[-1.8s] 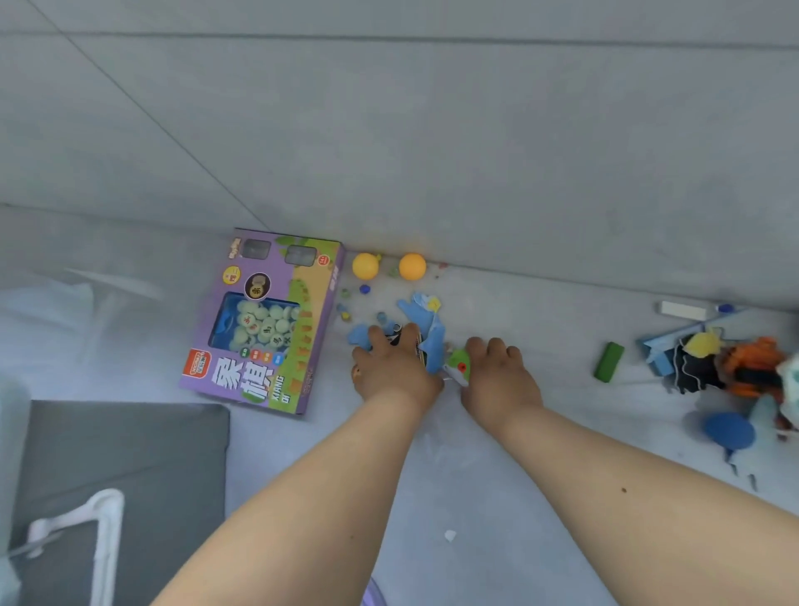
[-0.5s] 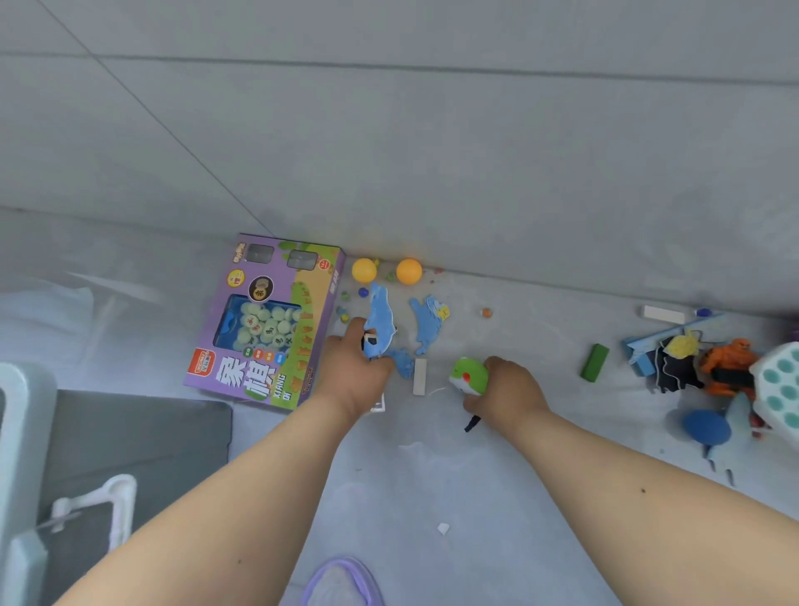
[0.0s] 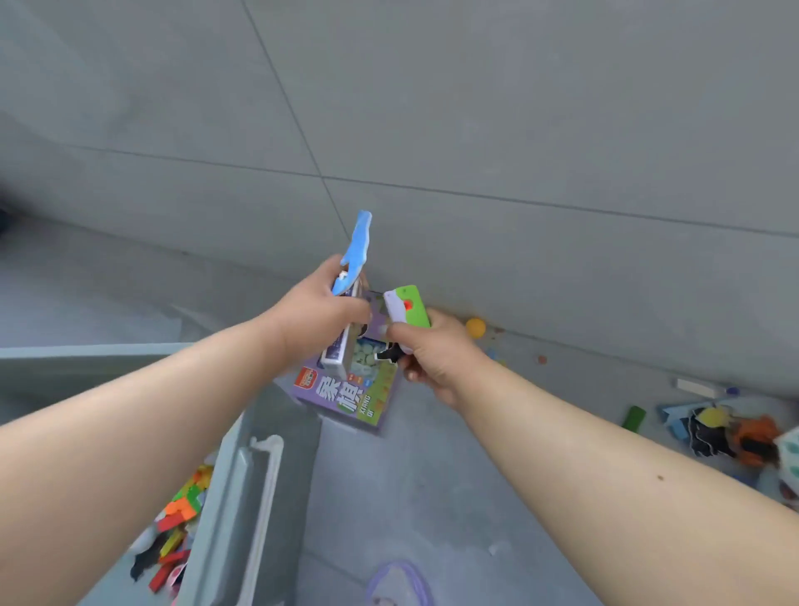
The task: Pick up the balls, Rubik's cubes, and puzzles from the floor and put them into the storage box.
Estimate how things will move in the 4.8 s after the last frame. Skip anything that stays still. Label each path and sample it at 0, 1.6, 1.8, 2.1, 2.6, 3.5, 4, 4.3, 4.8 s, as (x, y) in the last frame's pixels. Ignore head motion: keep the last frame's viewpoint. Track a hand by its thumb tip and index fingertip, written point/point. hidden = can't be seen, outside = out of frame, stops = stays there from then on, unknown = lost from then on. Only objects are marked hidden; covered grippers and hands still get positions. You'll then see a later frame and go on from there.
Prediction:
handful of glass marbles: (430, 346) (430, 346) (430, 346) (430, 346) (442, 343) (446, 349) (448, 353) (450, 356) (429, 363)
small orange marble: (542, 359) (542, 359) (542, 359) (542, 359) (518, 332) hidden hidden hidden hidden
left hand: (367, 314)/(369, 288) (391, 335)/(400, 338) (407, 347)/(408, 340) (420, 360)/(421, 342) (427, 344)/(424, 333) (449, 361)/(437, 357) (444, 357)/(447, 352) (442, 356)/(447, 355) (423, 342)/(432, 350)
right hand: (381, 336)/(393, 330) (513, 365)/(513, 366) (549, 366)/(545, 363) (558, 361)/(552, 345) (535, 361)/(526, 355) (471, 347)/(457, 327) (466, 355)/(455, 344) (460, 355)/(454, 349) (458, 346)/(448, 330)

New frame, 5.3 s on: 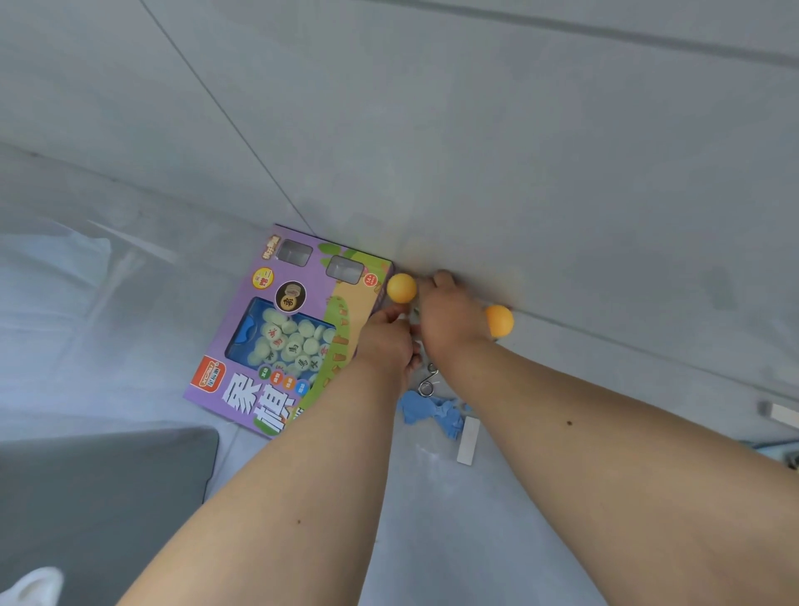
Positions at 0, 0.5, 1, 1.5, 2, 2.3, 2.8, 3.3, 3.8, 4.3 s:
blue puzzle piece with yellow tip: (489, 366) (489, 366) (489, 366) (489, 366) (489, 366) (488, 360) (467, 360) (394, 386) (348, 397) (350, 404)
metal ring puzzle: (428, 384) (428, 384) (428, 384) (428, 384) (428, 384) (428, 384) (428, 384) (428, 384) (414, 403) (446, 357)
handful of glass marbles: (404, 342) (414, 325) (424, 309) (419, 315) (389, 366) (389, 378) (396, 399) hidden hidden hidden
left hand: (403, 317)/(413, 307) (418, 302)/(421, 299) (416, 296)/(416, 300) (400, 305)/(413, 312) (393, 321)/(414, 329) (389, 332)/(392, 363) (389, 363)/(407, 384) (384, 353)/(403, 370) (337, 365)/(358, 381) (341, 370)/(361, 388)
right hand: (433, 306)/(427, 281) (437, 304)/(435, 280) (429, 306)/(421, 295) (424, 325)/(413, 309) (404, 365)/(376, 354) (485, 372)/(516, 349) (465, 376)/(481, 363) (429, 346)/(428, 346) (441, 393)/(433, 370) (464, 354)/(456, 357)

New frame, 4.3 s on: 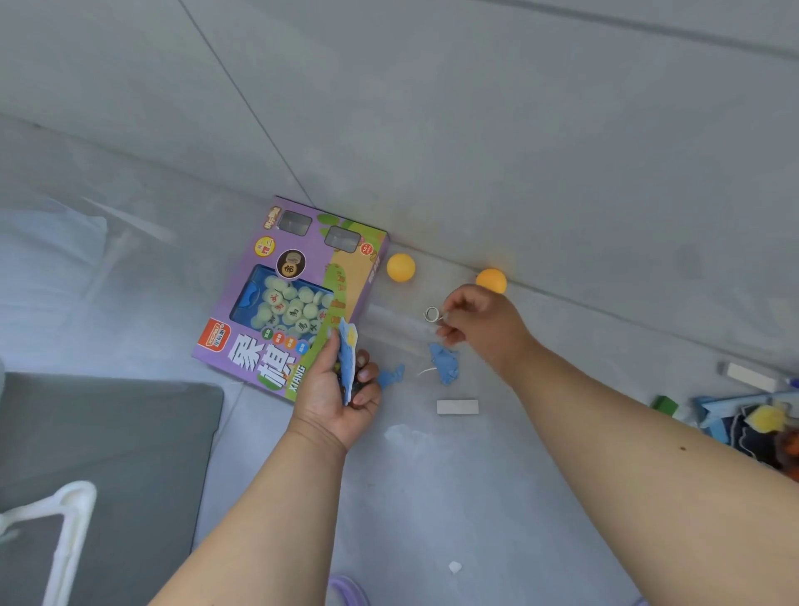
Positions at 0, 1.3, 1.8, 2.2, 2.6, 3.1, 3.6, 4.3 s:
orange ping-pong ball: (401, 267) (401, 267) (401, 267) (401, 267) (401, 267) (418, 263) (446, 276) (442, 274)
orange ping-pong ball: (491, 281) (491, 281) (491, 281) (491, 281) (478, 282) (463, 283) (456, 295) (461, 281)
blue puzzle piece with yellow tip: (347, 360) (317, 372) (349, 372) (376, 346) (396, 298) (416, 297) (427, 322) (440, 309)
small blue fish-shaped puzzle piece: (391, 376) (370, 401) hidden hidden hidden hidden hidden hidden
small blue puzzle piece: (444, 364) hidden (435, 396) (462, 355) (480, 282) (474, 272) (471, 285) (473, 280)
left hand: (338, 329)/(357, 345) (306, 339)/(327, 363) (343, 339)/(356, 360) (371, 317)/(386, 332) (387, 278)/(389, 275) (417, 272)/(406, 249) (438, 295)/(439, 273) (444, 287)/(447, 257)
right hand: (452, 316)/(444, 318) (397, 384)/(386, 367) (444, 396)/(449, 372) (471, 364)/(476, 355) (502, 298)/(493, 276) (459, 285)/(464, 269) (450, 307)/(448, 288) (461, 286)/(458, 265)

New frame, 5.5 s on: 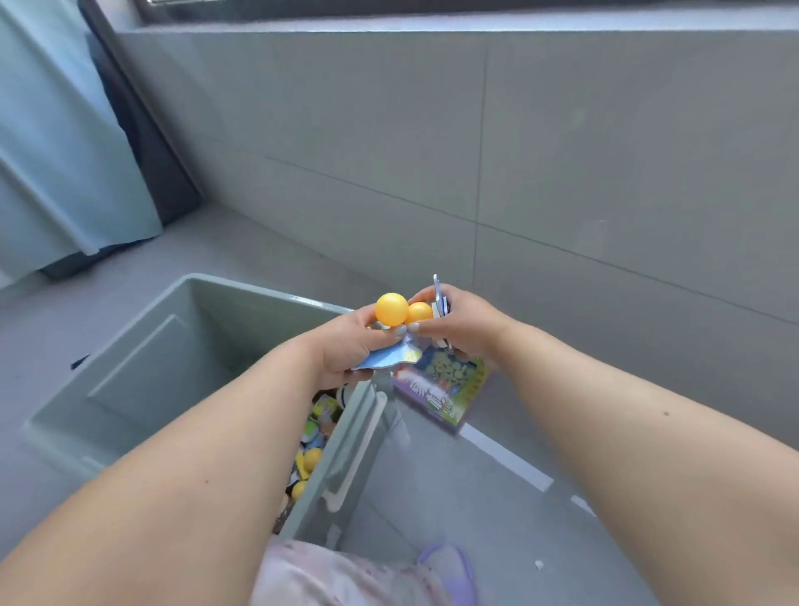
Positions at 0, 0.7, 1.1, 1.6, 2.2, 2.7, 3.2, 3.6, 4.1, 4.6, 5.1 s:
green rectangular block: (699, 501) (699, 501) (699, 501) (699, 501) (699, 501) (699, 501) (705, 513) (710, 524) hidden hidden hidden
black and blue flat puzzle pieces: (777, 527) (777, 527) (777, 527) (777, 527) (777, 527) (777, 527) (789, 513) (779, 504) (704, 488) (682, 478) (689, 469)
blue rectangular block: (747, 513) (747, 513) (747, 513) (747, 513) (747, 513) (747, 513) (747, 513) (747, 513) (747, 513) (737, 508) (704, 478)
black rectangular block: hidden hidden hidden hidden hidden hidden outside outside outside outside (773, 481)
left hand: (411, 330)/(413, 321) (246, 388)/(250, 414) (329, 325)/(329, 348) (652, 323)/(630, 336) (756, 464)/(739, 467) (709, 506)/(703, 488) (693, 512)/(687, 502) (714, 497)/(738, 516) (718, 505)/(731, 499) (695, 496)/(709, 486) (688, 486)/(712, 485)
right hand: (408, 330)/(411, 312) (307, 351)/(328, 374) (394, 334)/(392, 364) (705, 403)/(697, 426) outside (783, 548)/outside (766, 543)/(762, 510) (755, 520)/(763, 506) (776, 502)/(795, 492) (738, 521)/(749, 513) (690, 490)/(711, 488)

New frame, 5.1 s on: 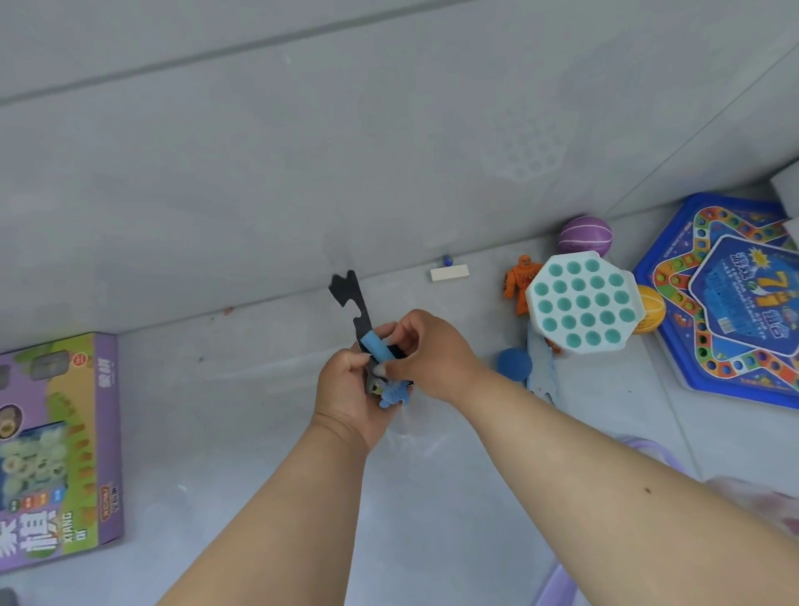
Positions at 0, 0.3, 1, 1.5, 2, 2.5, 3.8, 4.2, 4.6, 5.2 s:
black and blue flat puzzle pieces: (367, 337) (359, 340) (370, 331) (418, 323) (493, 301) (503, 295) (359, 360) (360, 373) (352, 377) outside
blue rectangular block: (377, 347) (375, 352) (386, 337) (431, 334) (507, 312) (517, 309) (365, 370) (367, 383) (360, 386) outside
black rectangular block: (398, 356) (400, 369) (414, 348) (479, 350) (570, 333) (585, 330) (440, 390) (435, 406) (426, 416) hidden
white rectangular block: (449, 272) (449, 272) (436, 319) (458, 342) (537, 327) (546, 326) (389, 372) (390, 384) (385, 388) outside
white and teal octagonal pop toy: (584, 302) (584, 302) (584, 302) (584, 302) (572, 303) (576, 295) (430, 329) (432, 341) (427, 343) outside
Rubik's cube: hidden hidden hidden hidden hidden hidden (551, 325) (510, 336) (564, 306) (289, 283)
left hand: (376, 360)/(399, 328) (393, 337)/(403, 339) (405, 318)/(411, 315) (447, 318)/(461, 321) (530, 296)/(535, 303) (543, 297)/(544, 299) (382, 353)/(400, 348) (385, 366)/(401, 358) (380, 368)/(397, 365) outside
right hand: (377, 369)/(393, 345) (401, 357)/(395, 342) (422, 303)/(434, 294) (494, 309)/(485, 302) (609, 272)/(659, 271) (608, 260)/(619, 268) (555, 333)/(583, 323) (522, 332)/(539, 317) (611, 301)/(568, 301) (318, 214)/(215, 278)

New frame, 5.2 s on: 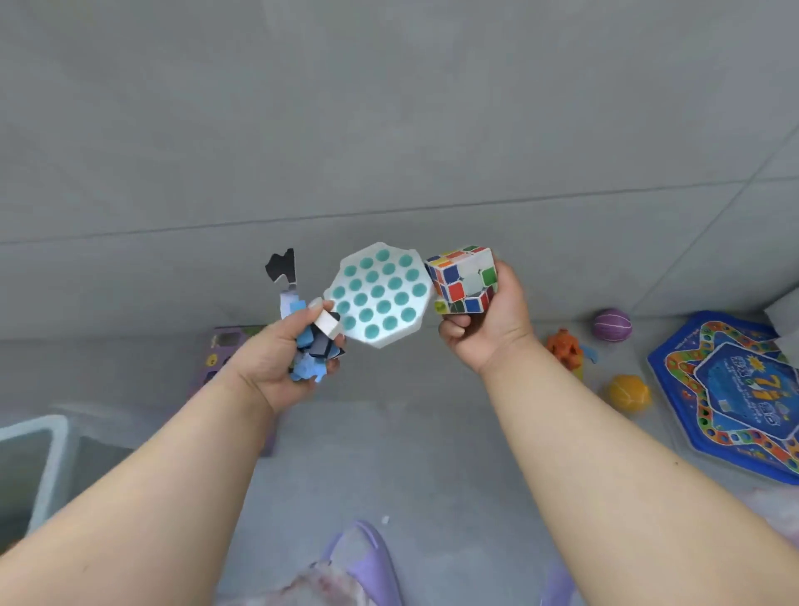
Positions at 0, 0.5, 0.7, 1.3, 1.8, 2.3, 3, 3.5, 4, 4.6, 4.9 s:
black and blue flat puzzle pieces: (293, 312) outside outside hidden hidden hidden hidden hidden hidden hidden hidden
blue rectangular block: (301, 322) outside hidden hidden hidden hidden hidden hidden hidden hidden hidden
black rectangular block: (321, 344) outside hidden hidden hidden hidden hidden hidden hidden hidden hidden
white rectangular block: (327, 324) outside outside hidden hidden hidden hidden hidden hidden hidden hidden
white and teal octagonal pop toy: (380, 294) outside outside outside hidden hidden hidden hidden hidden hidden hidden
Rubik's cube: (462, 281) outside outside outside hidden hidden hidden hidden hidden hidden hidden
blue ball: (555, 401) (555, 401) (555, 401) (555, 401) (555, 401) (555, 401) (555, 401) (554, 399) (540, 395) (494, 389) (477, 396)
gray and black fish-shaped puzzle piece: (579, 407) (579, 407) (579, 407) (579, 407) (579, 407) (579, 407) (579, 407) (577, 391) (570, 383) (512, 406) (492, 415)
small yellow basketball: (627, 394) (627, 394) (627, 394) (627, 394) (627, 394) (627, 394) (627, 394) (627, 394) (627, 394) (627, 394) (646, 379)
left hand: (323, 305)/(334, 308) outside outside outside (138, 315)/(160, 326) (484, 345)/(488, 358) (527, 417)/(531, 426) (525, 400)/(530, 410) (507, 379)/(522, 396) (510, 365)/(518, 380) (493, 375)/(498, 387)
right hand: (479, 260)/(448, 271) outside outside outside (231, 305)/(214, 355) (604, 356)/(602, 376) (602, 464)/(589, 456) (559, 394)/(582, 385) (533, 389)/(546, 380) (576, 393)/(589, 382) (600, 402)/(596, 390)

